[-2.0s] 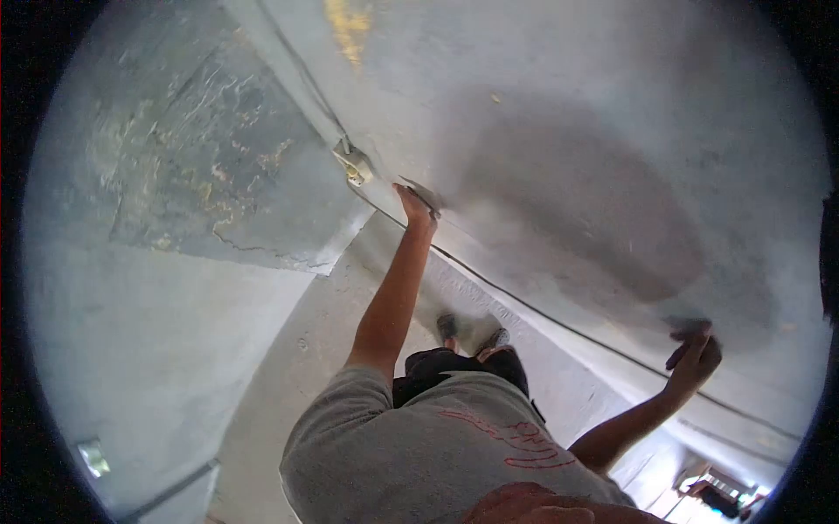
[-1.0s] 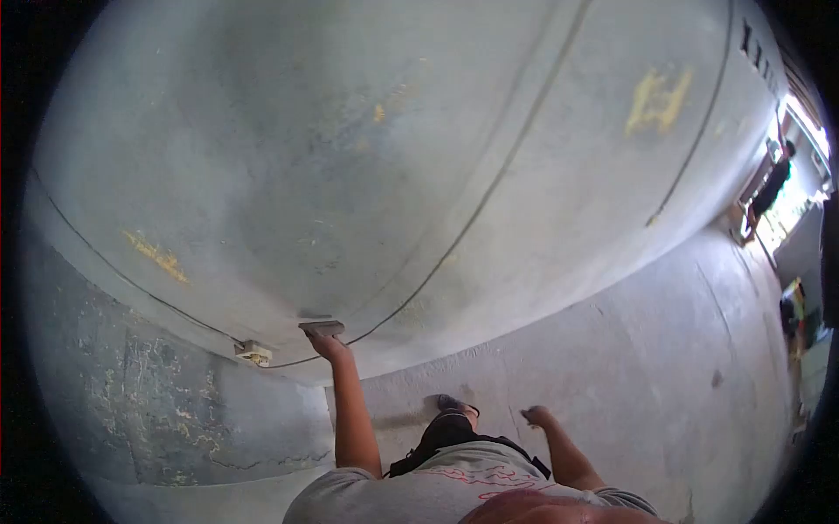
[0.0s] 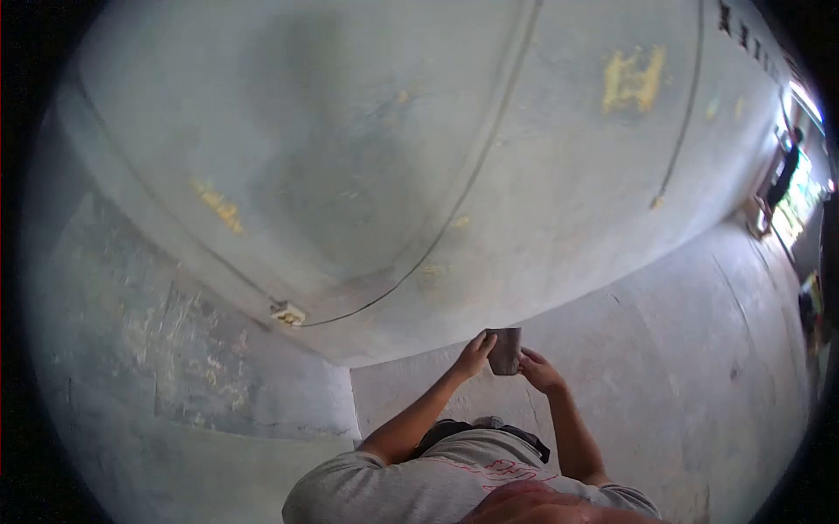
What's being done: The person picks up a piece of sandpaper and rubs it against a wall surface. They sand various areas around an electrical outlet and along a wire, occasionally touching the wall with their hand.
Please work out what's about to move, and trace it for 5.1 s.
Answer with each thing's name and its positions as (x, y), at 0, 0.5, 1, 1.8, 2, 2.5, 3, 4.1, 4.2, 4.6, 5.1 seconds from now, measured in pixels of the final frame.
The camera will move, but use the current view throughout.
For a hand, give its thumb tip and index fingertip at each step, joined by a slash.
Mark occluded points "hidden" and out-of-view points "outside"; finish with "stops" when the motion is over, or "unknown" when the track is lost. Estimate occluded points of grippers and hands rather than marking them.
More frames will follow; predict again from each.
gray-brown sandpaper piece: (505, 351) (409, 378) (343, 373) (270, 291) (273, 279) (280, 263) (273, 271) (303, 275) (310, 274) (306, 280) (308, 283)
left hand: (493, 336)/(498, 336) (400, 371)/(405, 368) (340, 368)/(344, 366) (278, 294)/(272, 290) (281, 281)/(270, 279) (292, 258)/(280, 266) (283, 265)/(274, 273) (305, 271)/(299, 279) (312, 271)/(306, 279) (306, 276)/(302, 284) (307, 280)/(306, 286)
right hand: (524, 352)/(509, 350) (416, 379)/(415, 381) (363, 384)/(371, 384) (450, 265)/(447, 274) (483, 203)/(480, 219) (548, 132)/(537, 145) (539, 127)/(531, 143) (540, 133)/(531, 132) (539, 129)/(528, 140) (553, 134)/(540, 147) (545, 129)/(532, 149)

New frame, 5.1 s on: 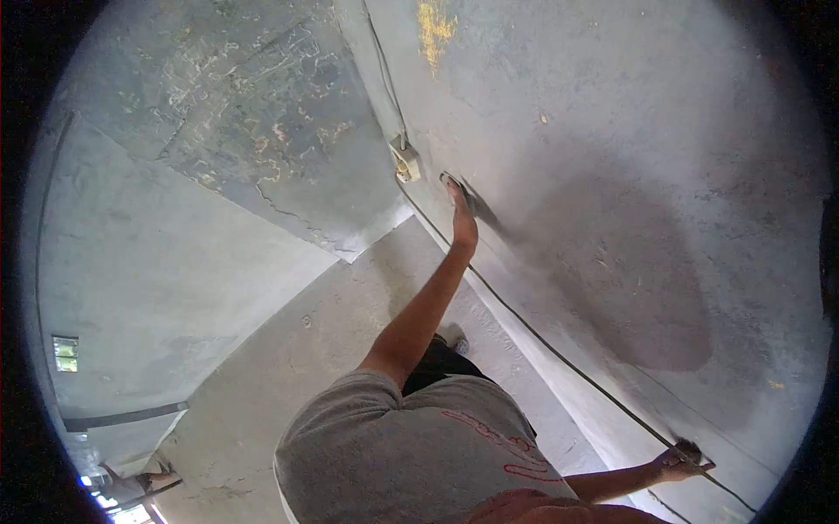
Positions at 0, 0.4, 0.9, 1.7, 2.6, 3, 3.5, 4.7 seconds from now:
gray-brown sandpaper piece: (451, 185) (453, 184) (457, 188) (426, 141) (431, 138) (433, 144) (443, 152) (431, 156)
left hand: (451, 188)/(448, 178) (451, 188)/(448, 177) (460, 194)/(451, 182) (437, 152)/(425, 138) (441, 147)/(433, 135) (442, 153)/(436, 141) (459, 163)/(444, 149) (439, 162)/(434, 152)
right hand: (707, 469)/(688, 461) (703, 465)/(708, 453) (705, 462)/(695, 450) (702, 462)/(711, 459) (694, 454)/(708, 449) (694, 457)/(708, 454) (694, 451)/(707, 459) (702, 459)/(715, 458)

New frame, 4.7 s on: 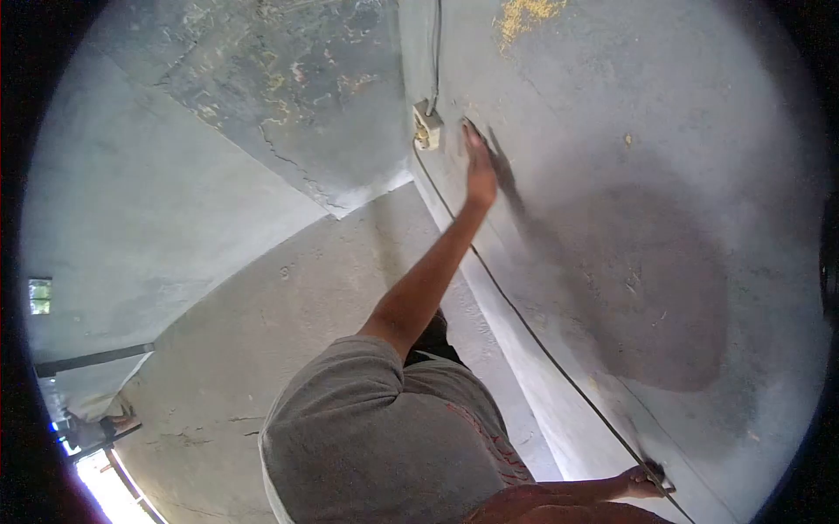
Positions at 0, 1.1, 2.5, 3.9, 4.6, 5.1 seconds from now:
gray-brown sandpaper piece: (469, 132) (447, 137) (452, 138) (492, 197) (463, 162) (463, 164)
left hand: (479, 142)/(471, 127) (461, 139)/(450, 132) (470, 144)/(459, 132) (495, 201)/(488, 190) (456, 157)/(467, 154) (453, 147)/(462, 150)
right hand: (662, 481)/(673, 484) (693, 472)/(699, 468) (698, 474)/(711, 463) (680, 440)/(654, 442) (693, 443)/(663, 445) (696, 450)/(668, 446)

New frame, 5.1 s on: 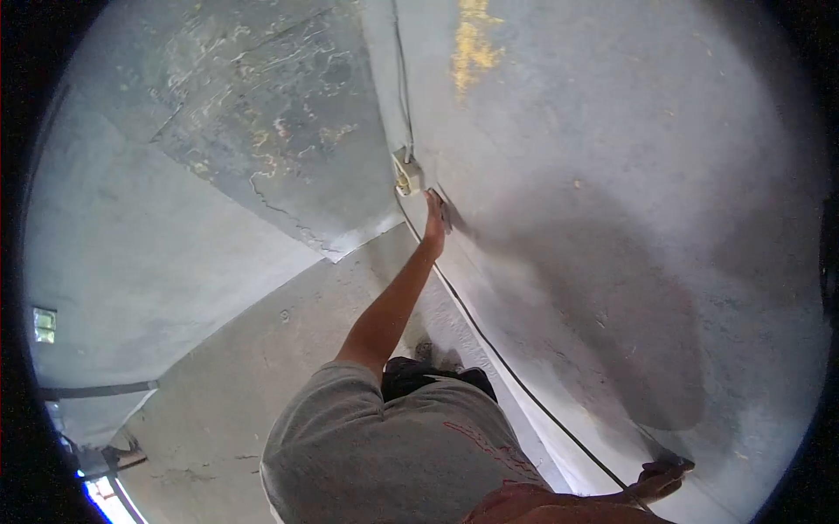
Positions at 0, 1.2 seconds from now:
left hand: (430, 194)/(441, 195) (445, 209)/(452, 213)

